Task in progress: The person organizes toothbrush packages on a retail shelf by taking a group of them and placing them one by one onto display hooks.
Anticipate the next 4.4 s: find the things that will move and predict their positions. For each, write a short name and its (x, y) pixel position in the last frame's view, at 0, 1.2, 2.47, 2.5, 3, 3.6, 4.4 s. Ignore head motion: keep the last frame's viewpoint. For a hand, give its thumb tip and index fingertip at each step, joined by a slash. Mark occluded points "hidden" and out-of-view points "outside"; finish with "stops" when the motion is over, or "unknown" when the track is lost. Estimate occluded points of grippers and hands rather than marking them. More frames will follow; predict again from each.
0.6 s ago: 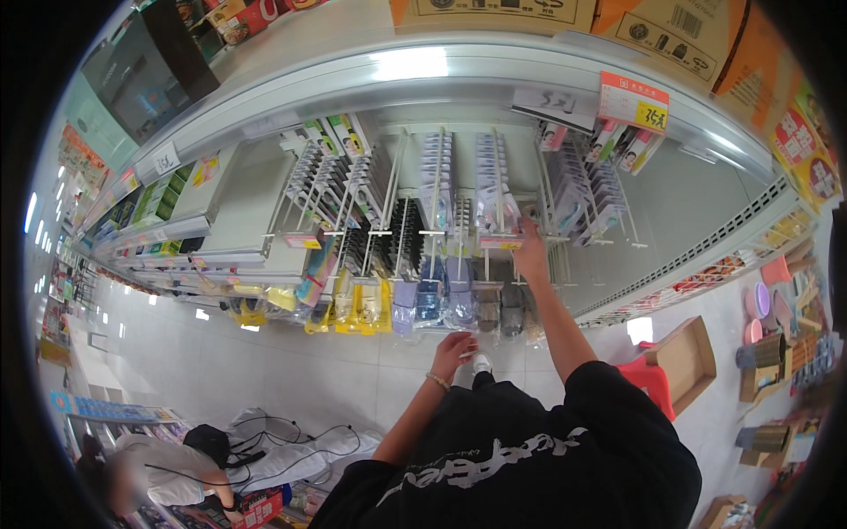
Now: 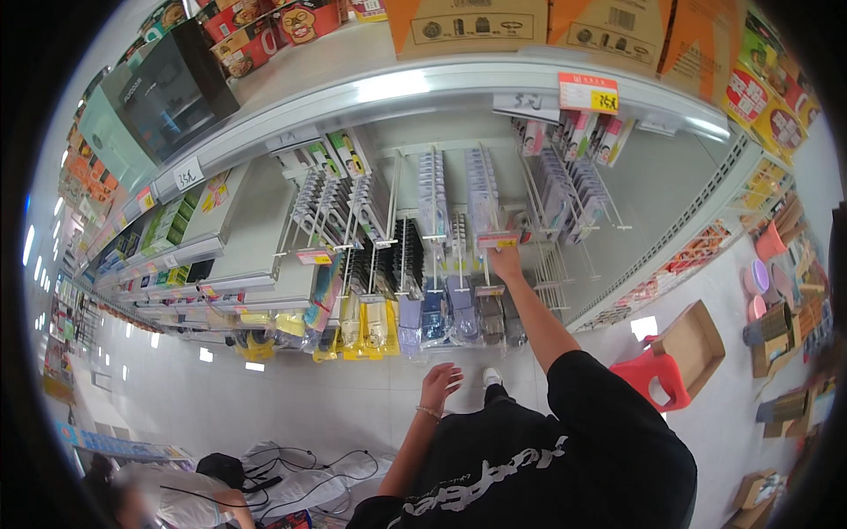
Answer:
stack of toothbrush packages: (556, 193) (555, 193) (548, 198) (553, 198) (567, 211) (585, 241) (519, 363)
left hand: (449, 368)/(453, 364) (520, 203)/(524, 203) (520, 180)/(535, 184) (517, 183)/(531, 187) (535, 202)/(550, 203) (547, 249)/(565, 250) (507, 339)/(526, 334)
right hand: (488, 244)/(500, 229) (554, 241)/(565, 224) (548, 236)/(560, 213) (547, 237)/(559, 215) (550, 262)/(559, 241) (562, 301)/(585, 266) (524, 361)/(527, 346)

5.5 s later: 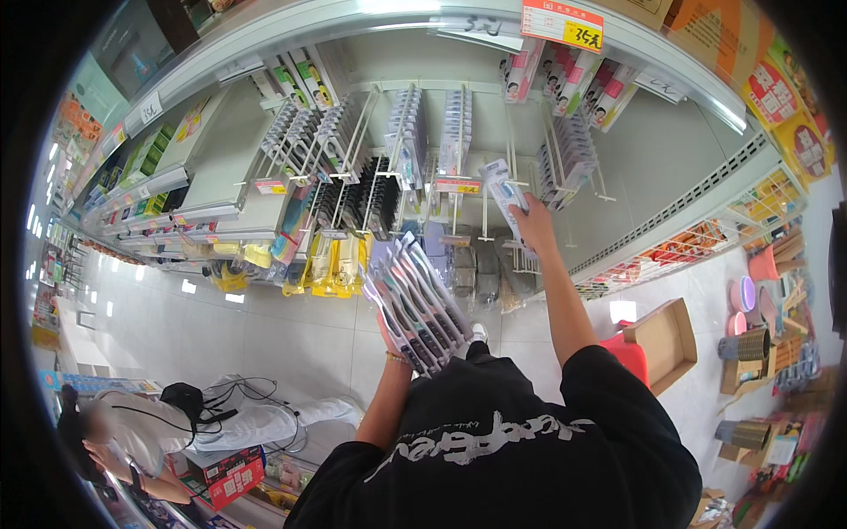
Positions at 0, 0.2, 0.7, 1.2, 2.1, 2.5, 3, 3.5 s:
stack of toothbrush packages: (417, 307) (429, 298) (455, 284) (435, 300) (446, 328) (430, 328) (443, 311) (448, 296)
white toothbrush package: (507, 198) (513, 189) (504, 157) (497, 145) (495, 123) (495, 123) (495, 123) hidden
white toothbrush package: hidden hidden hidden hidden hidden (500, 251) (506, 195) (501, 164)
left hand: (382, 299)/(408, 284) (391, 293)/(419, 277) (412, 276)/(438, 260) (393, 304)/(421, 285) (416, 314)/(448, 309) (401, 315)/(436, 303) (414, 297)/(452, 283) (417, 279)/(452, 262)
right hand: (513, 207)/(523, 202) (514, 200)/(523, 198) (502, 164)/(505, 172) (494, 129)/(500, 137) (484, 330)/(481, 327) (517, 266)/(510, 267) (523, 209)/(518, 209) (514, 171)/(507, 176)

